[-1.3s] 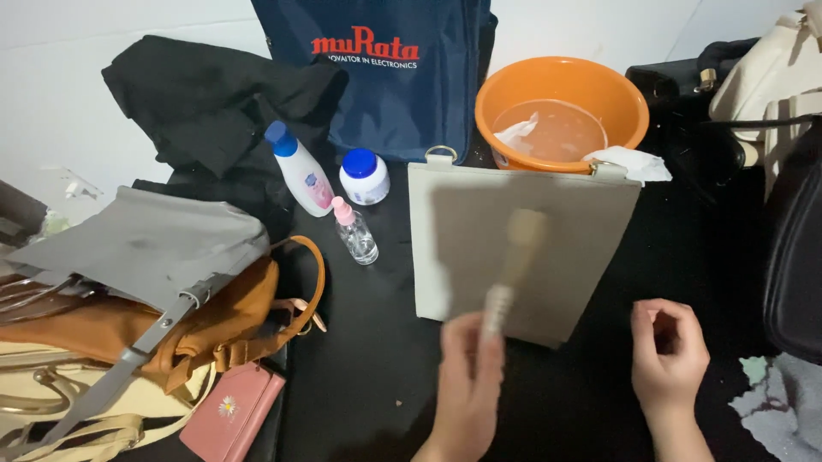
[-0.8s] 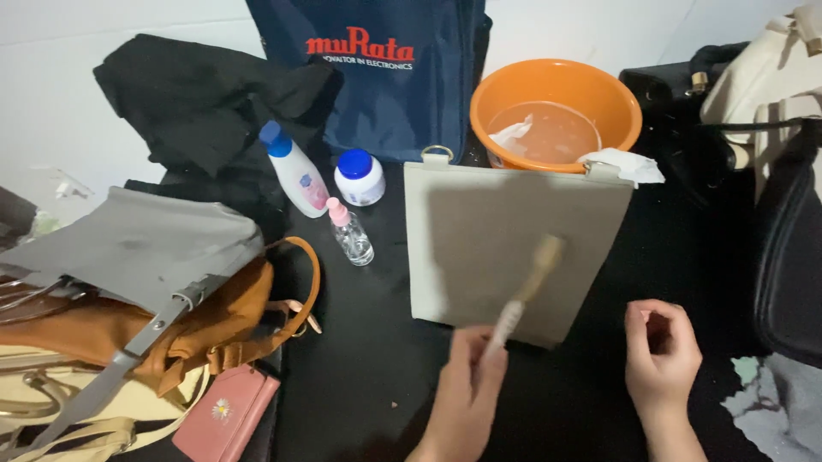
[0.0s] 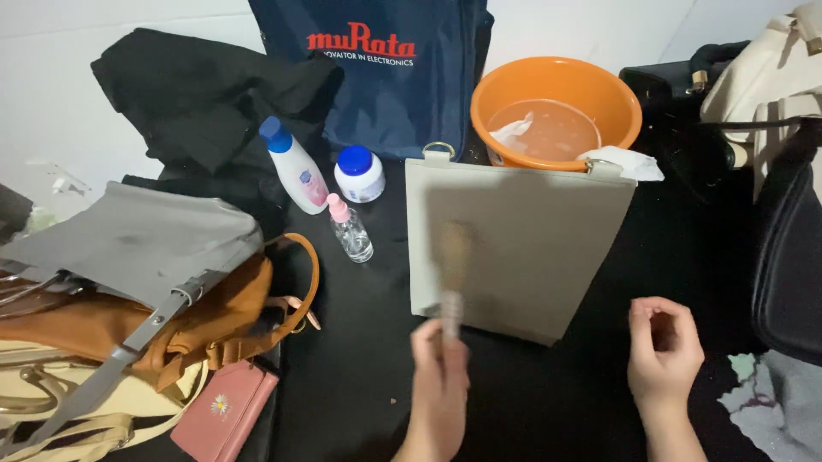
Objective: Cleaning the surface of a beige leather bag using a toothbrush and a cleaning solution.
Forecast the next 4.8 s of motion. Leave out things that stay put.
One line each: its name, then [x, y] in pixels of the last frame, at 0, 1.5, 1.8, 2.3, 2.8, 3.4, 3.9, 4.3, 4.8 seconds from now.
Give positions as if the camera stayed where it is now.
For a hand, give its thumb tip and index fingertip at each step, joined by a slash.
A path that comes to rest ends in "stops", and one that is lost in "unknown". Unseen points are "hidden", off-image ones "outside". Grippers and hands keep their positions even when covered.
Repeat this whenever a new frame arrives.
white and tan toothbrush: [452, 299] [409, 285] [421, 321] [444, 300] [425, 268] [464, 254] [491, 325] [514, 312] [510, 249]
left hand: [451, 343]/[453, 329] [372, 311]/[379, 293] [388, 333]/[395, 320] [405, 320]/[415, 308] [384, 300]/[393, 277] [415, 289]/[426, 260] [441, 342]/[446, 326] [464, 326]/[473, 310] [457, 279]/[470, 268]

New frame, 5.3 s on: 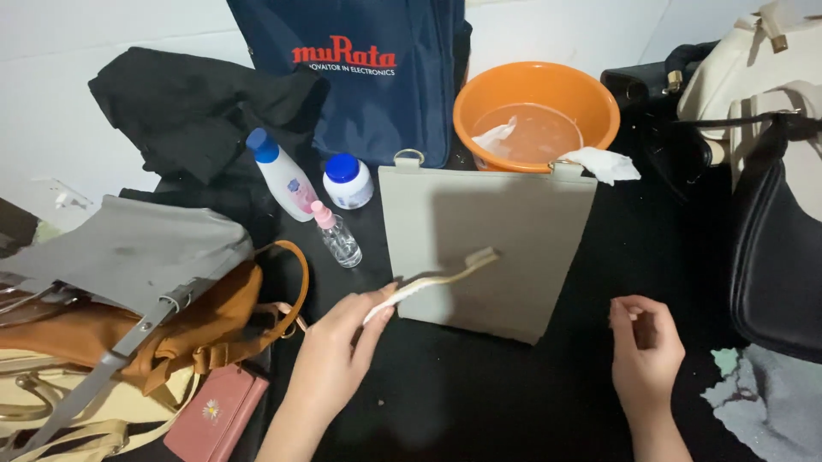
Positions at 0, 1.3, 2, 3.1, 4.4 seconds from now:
white and tan toothbrush: [429, 281] [370, 322] [405, 317] [413, 315] [445, 296]
left hand: [389, 316]/[398, 287] [330, 349]/[337, 334] [370, 336]/[378, 317] [380, 342]/[381, 322] [418, 322]/[420, 307]

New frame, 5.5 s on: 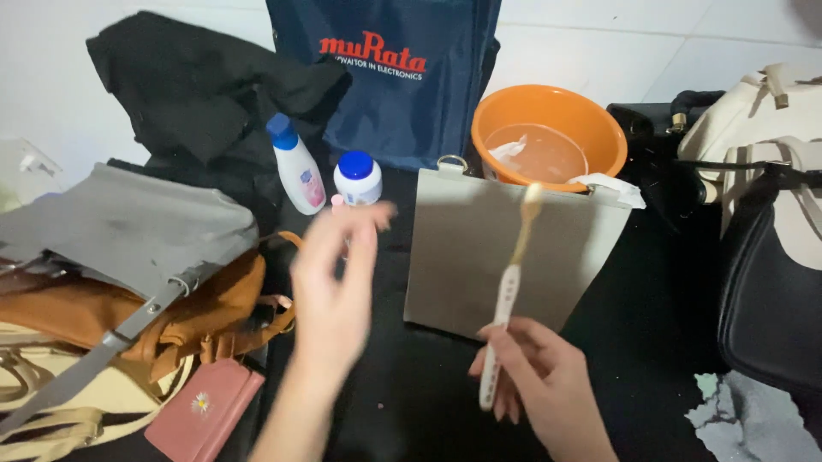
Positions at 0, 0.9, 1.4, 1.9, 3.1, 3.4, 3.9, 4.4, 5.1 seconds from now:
white and tan toothbrush: [509, 293] [623, 289] [601, 307] [718, 319] [663, 312] [654, 305] [564, 341] [599, 281] [500, 318]
beige leather bag with metal rings: [506, 255] [499, 260] [447, 229] [491, 236] [538, 248] stops
left hand: [364, 224]/[389, 223] [450, 165]/[444, 172] [481, 117]/[468, 126] [497, 101]/[468, 136] [433, 234]/[455, 248] [345, 354]/[345, 403] [336, 374]/[357, 365] [350, 374]/[355, 410] [351, 374]/[365, 386]
right hand: [493, 333]/[475, 338] [661, 317]/[646, 301] [630, 331]/[622, 312] [754, 348]/[748, 330] [704, 361]/[704, 343] [692, 358]/[692, 341] [602, 371]/[594, 370] [630, 335]/[615, 357] [527, 343]/[540, 387]

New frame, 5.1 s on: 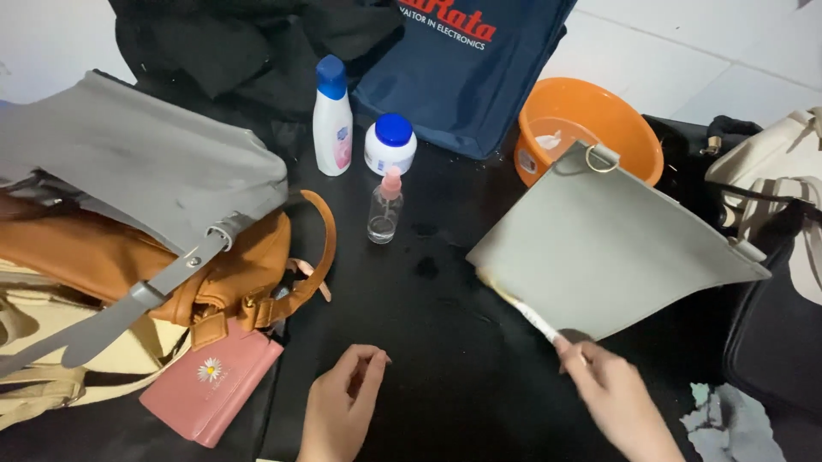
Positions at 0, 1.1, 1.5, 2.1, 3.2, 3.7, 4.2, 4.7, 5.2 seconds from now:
white and tan toothbrush: [530, 314] [627, 349] [641, 349] [700, 342] [691, 345] [671, 301] [679, 284] [618, 280] [622, 242]
beige leather bag with metal rings: [598, 246] [598, 246] [598, 246] [602, 265] [592, 230] stops
left hand: [379, 356]/[390, 369] [380, 355]/[387, 364] [386, 345]/[394, 356] [667, 188]/[643, 193] [637, 148]/[602, 148] [646, 155]/[634, 155] [447, 219]/[414, 256] [401, 238]/[376, 263] [412, 225]/[389, 256]
right hand: [559, 343]/[564, 386] [671, 385]/[660, 396] [683, 376]/[668, 395] [742, 360]/[725, 387] [737, 347]/[724, 391] [723, 313]/[704, 318] [730, 296]/[706, 308] [663, 287]/[651, 291] [670, 266]/[663, 252]

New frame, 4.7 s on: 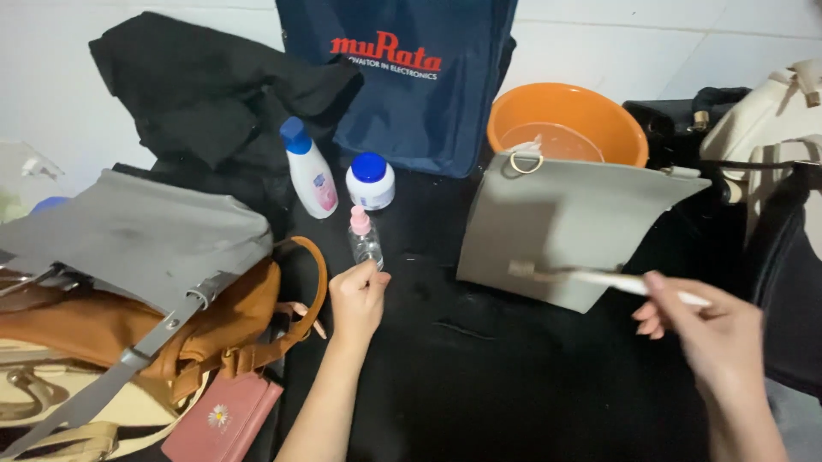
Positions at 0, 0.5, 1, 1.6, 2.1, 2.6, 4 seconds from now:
white and tan toothbrush: [606, 278] [598, 240] [590, 300] [602, 339] [599, 361] [572, 366] [582, 363]
left hand: [383, 267]/[362, 295] [387, 255]/[371, 287] [385, 253]/[384, 267] stops
right hand: [652, 280]/[644, 286] [648, 258]/[642, 244] [620, 317]/[627, 302] [641, 363]/[637, 354] [639, 387]/[636, 378] [609, 394]/[603, 378] [613, 398]/[615, 379]

